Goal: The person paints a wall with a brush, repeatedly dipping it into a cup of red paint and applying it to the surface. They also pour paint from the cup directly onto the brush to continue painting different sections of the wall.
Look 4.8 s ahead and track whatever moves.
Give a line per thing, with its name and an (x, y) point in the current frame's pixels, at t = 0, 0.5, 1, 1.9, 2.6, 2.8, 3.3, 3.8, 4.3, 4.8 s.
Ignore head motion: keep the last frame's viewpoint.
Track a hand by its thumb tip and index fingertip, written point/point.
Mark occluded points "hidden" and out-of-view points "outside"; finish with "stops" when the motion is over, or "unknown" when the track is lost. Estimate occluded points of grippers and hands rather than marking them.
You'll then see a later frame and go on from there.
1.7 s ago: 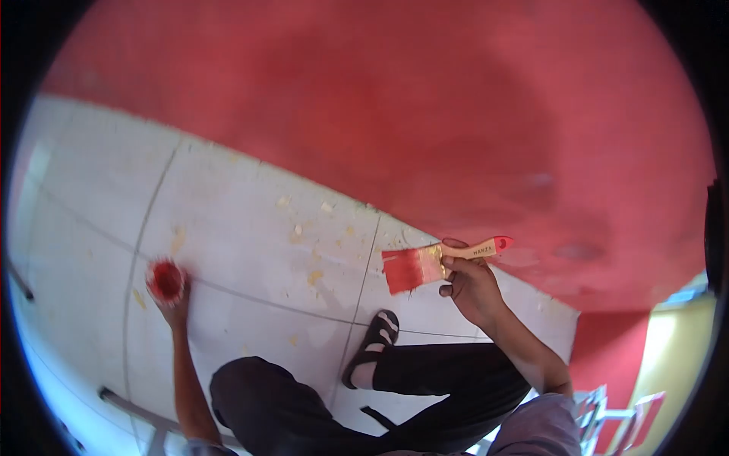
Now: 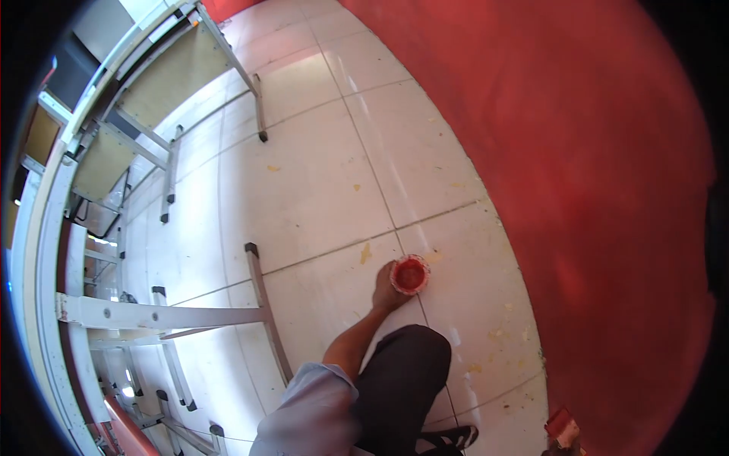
paintbrush with red-tipped wooden handle: (564, 431) hidden hidden outside (530, 447) (519, 392) (430, 286) (415, 283) (432, 277) (453, 294)

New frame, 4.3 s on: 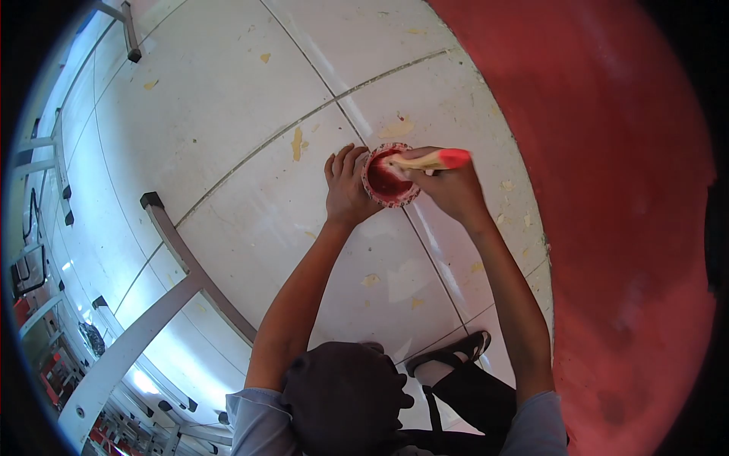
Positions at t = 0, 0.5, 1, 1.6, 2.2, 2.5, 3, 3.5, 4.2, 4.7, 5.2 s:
paintbrush with red-tipped wooden handle: (419, 162) (450, 183) (504, 248) (624, 180) (588, 116) (621, 86) (591, 57) (518, 59) (662, 92) (582, 89) (494, 98)
right hand: (405, 171)/(404, 162) (467, 185)/(458, 171) (519, 252)/(510, 236) (619, 164)/(622, 150) (585, 115)/(583, 100) (598, 78)/(596, 69) (578, 62)/(572, 49) (527, 60)/(524, 54) (643, 76)/(642, 71) (577, 83)/(575, 75) (507, 95)/(500, 89)

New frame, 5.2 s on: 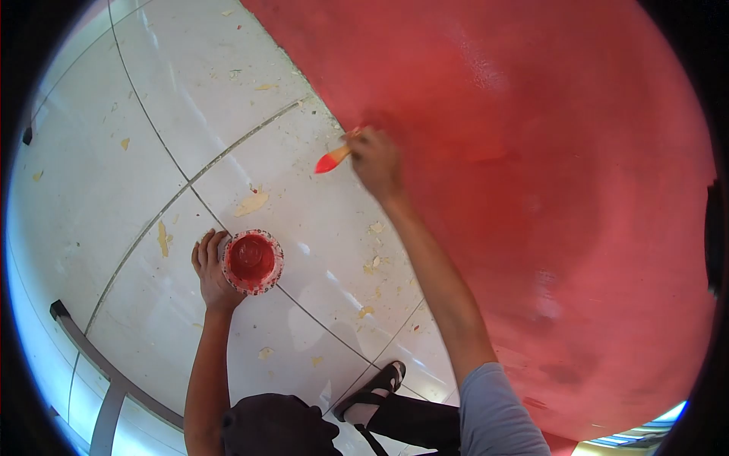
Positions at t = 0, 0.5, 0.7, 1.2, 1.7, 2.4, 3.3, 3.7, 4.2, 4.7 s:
paintbrush with red-tipped wooden handle: (345, 150) (366, 163) (444, 145) (399, 191) (392, 203) (509, 215) (428, 238) (577, 288) (531, 284) (453, 280)
right hand: (358, 144)/(351, 139) (380, 155)/(371, 149) (441, 140)/(439, 132) (416, 186)/(413, 177) (401, 197)/(398, 191) (454, 202)/(458, 192) (435, 231)/(435, 223) (510, 246)/(518, 239) (519, 268)/(525, 265) (457, 278)/(459, 271)

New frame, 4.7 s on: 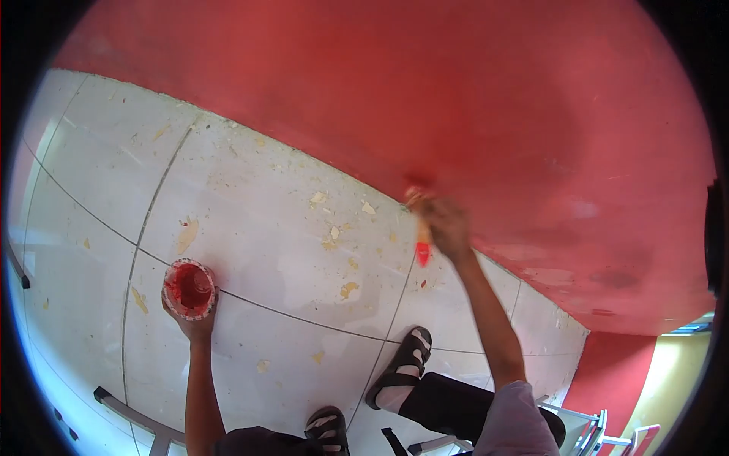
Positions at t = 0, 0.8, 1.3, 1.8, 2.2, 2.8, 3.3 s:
paintbrush with red-tipped wooden handle: (420, 219) (533, 238) (423, 251) (332, 217) (199, 85) (163, 2) hidden
right hand: (425, 215)/(422, 207) (514, 215)/(521, 209) (420, 249)/(410, 236) (322, 210)/(304, 200) (207, 72)/(188, 69) (157, 10)/(166, 6) outside

